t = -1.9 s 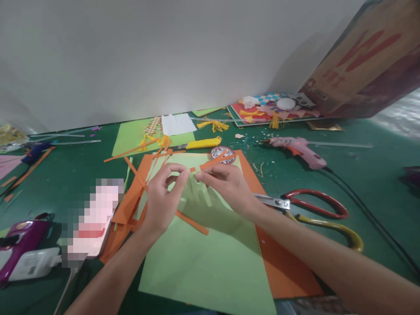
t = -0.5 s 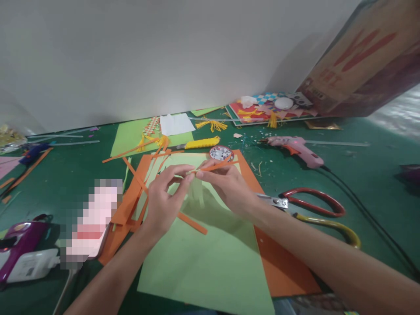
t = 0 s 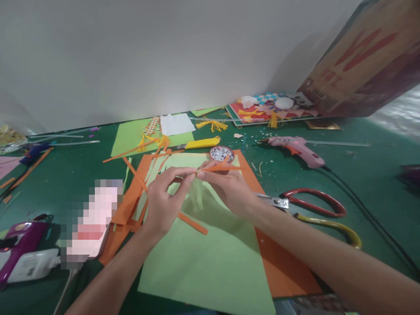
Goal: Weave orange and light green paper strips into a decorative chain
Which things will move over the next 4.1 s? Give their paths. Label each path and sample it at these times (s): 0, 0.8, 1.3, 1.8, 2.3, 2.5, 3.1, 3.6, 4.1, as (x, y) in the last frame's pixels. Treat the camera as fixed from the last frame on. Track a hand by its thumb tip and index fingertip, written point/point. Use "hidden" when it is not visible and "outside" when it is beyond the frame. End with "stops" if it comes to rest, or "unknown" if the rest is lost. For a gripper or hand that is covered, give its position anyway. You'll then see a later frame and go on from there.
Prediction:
woven bunch of light green and orange paper strips: (196, 178) (196, 178) (194, 178) (187, 174) (186, 174) (185, 169) (161, 151) (163, 153) (166, 155)
folded orange paper strip: (192, 222) (192, 222) (192, 222) (192, 222) (192, 222) (192, 222) (192, 222) (181, 215) (177, 210)
left hand: (193, 176)/(197, 173) (191, 174)/(193, 177) (189, 174)/(189, 182) (183, 167)/(183, 176) (185, 166)/(184, 172) (183, 166)/(182, 173) (162, 155)/(161, 161) (165, 158)/(164, 163) (167, 159)/(167, 164)
right hand: (197, 174)/(204, 177) (194, 175)/(199, 180) (196, 171)/(201, 178) (208, 154)/(213, 168) (188, 182)/(212, 184) (195, 174)/(215, 183) (206, 160)/(209, 156) (182, 214)/(183, 210) (185, 209)/(186, 215)

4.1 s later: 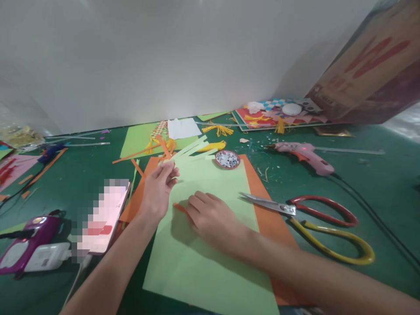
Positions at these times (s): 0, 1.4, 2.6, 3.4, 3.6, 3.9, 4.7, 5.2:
woven bunch of light green and orange paper strips: (174, 157) (177, 158) (176, 159) (176, 159) (175, 159) (175, 158) (180, 160) (182, 163)
folded orange paper strip: (184, 210) (192, 209) (197, 191) (200, 202) (199, 196) (207, 183) stops
left hand: (175, 161)/(174, 165) (179, 162)/(178, 167) (178, 162)/(177, 166) (178, 161)/(178, 166) (176, 162)/(176, 168) (176, 161)/(175, 167) (179, 163)/(179, 171) (183, 165)/(181, 172)
right hand: (190, 210)/(191, 216) (197, 206)/(193, 211) (204, 195)/(200, 200) (199, 203)/(199, 202) (197, 196)/(198, 201) (199, 175)/(205, 185) (202, 170)/(206, 177) (202, 172)/(206, 179)

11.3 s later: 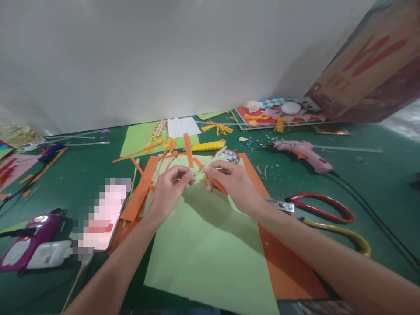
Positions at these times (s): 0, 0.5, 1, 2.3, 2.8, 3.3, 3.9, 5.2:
woven bunch of light green and orange paper strips: (196, 171) (187, 164) (184, 161) (194, 170) (189, 166) stops
folded orange paper strip: (209, 176) (206, 178) (197, 179) (199, 169) (196, 169) (195, 167) (195, 164) (194, 167)
left hand: (195, 171)/(192, 177) (188, 165)/(185, 175) (183, 162)/(181, 171) (194, 170)/(192, 177) (189, 166)/(187, 176) (190, 167)/(189, 176) stops
right hand: (203, 166)/(207, 178) (211, 157)/(211, 164) (204, 168)/(212, 175) (197, 173)/(216, 191) (195, 181)/(209, 194) (195, 180)/(210, 191) (195, 178)/(208, 194) (201, 176)/(209, 174)

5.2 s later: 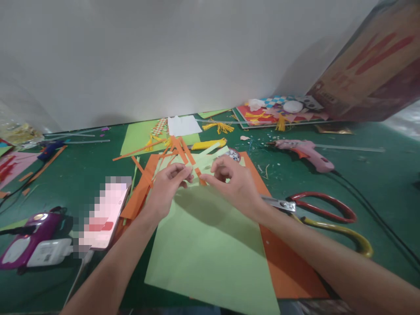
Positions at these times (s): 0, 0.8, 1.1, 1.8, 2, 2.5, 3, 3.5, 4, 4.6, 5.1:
folded orange paper strip: (195, 165) (198, 168) (198, 168) (199, 166) (199, 166) (199, 163) (198, 161) (196, 159) (191, 157) (192, 159) (195, 163)
left hand: (194, 167)/(192, 176) (200, 172)/(194, 181) (200, 172)/(196, 180) (200, 173)/(195, 181) (200, 173)/(195, 181) (198, 171)/(193, 181) (196, 170)/(193, 180) (199, 171)/(195, 180) (194, 168)/(190, 178) (200, 171)/(194, 178) (203, 174)/(195, 181)
right hand: (202, 174)/(210, 173) (208, 180)/(194, 161) (208, 179)/(194, 164) (207, 179)/(199, 158) (207, 179)/(199, 158) (207, 177)/(200, 155) (204, 177)/(200, 157) (202, 179)/(196, 162) (206, 176)/(207, 174) (204, 174)/(206, 176) (204, 172)/(204, 173)

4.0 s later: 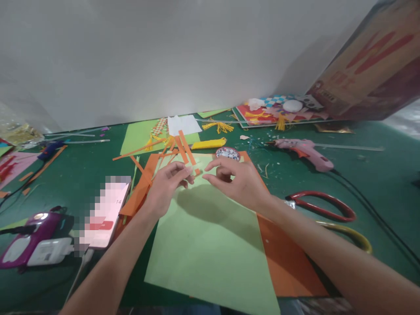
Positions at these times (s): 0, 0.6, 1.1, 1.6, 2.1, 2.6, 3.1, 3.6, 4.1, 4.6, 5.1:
woven bunch of light green and orange paper strips: (191, 168) (195, 170) (196, 172) (198, 173) (197, 171) (200, 170) (200, 179) (191, 175) (194, 181) (200, 183) (200, 184)
folded orange paper strip: (190, 156) (191, 158) (194, 162) (197, 160) (201, 156) (207, 152) (200, 167) (191, 176) (200, 179) (203, 169) (203, 170)
left hand: (193, 167)/(190, 177) (199, 170)/(193, 177) (203, 173)/(195, 180) (203, 175)/(196, 182) (200, 173)/(195, 178) (198, 170)/(195, 177) (199, 170)/(203, 174) (191, 167)/(190, 169) (192, 171)/(195, 171) (199, 177)/(200, 180) (201, 180)/(201, 181)
right hand: (205, 175)/(206, 173) (203, 173)/(206, 175) (203, 171)/(203, 172) (206, 171)/(198, 159) (204, 173)/(204, 173) (205, 171)/(210, 175) (217, 174)/(203, 178) (220, 162)/(211, 165) (198, 187)/(206, 194) (210, 166)/(209, 172) (211, 166)/(209, 171)

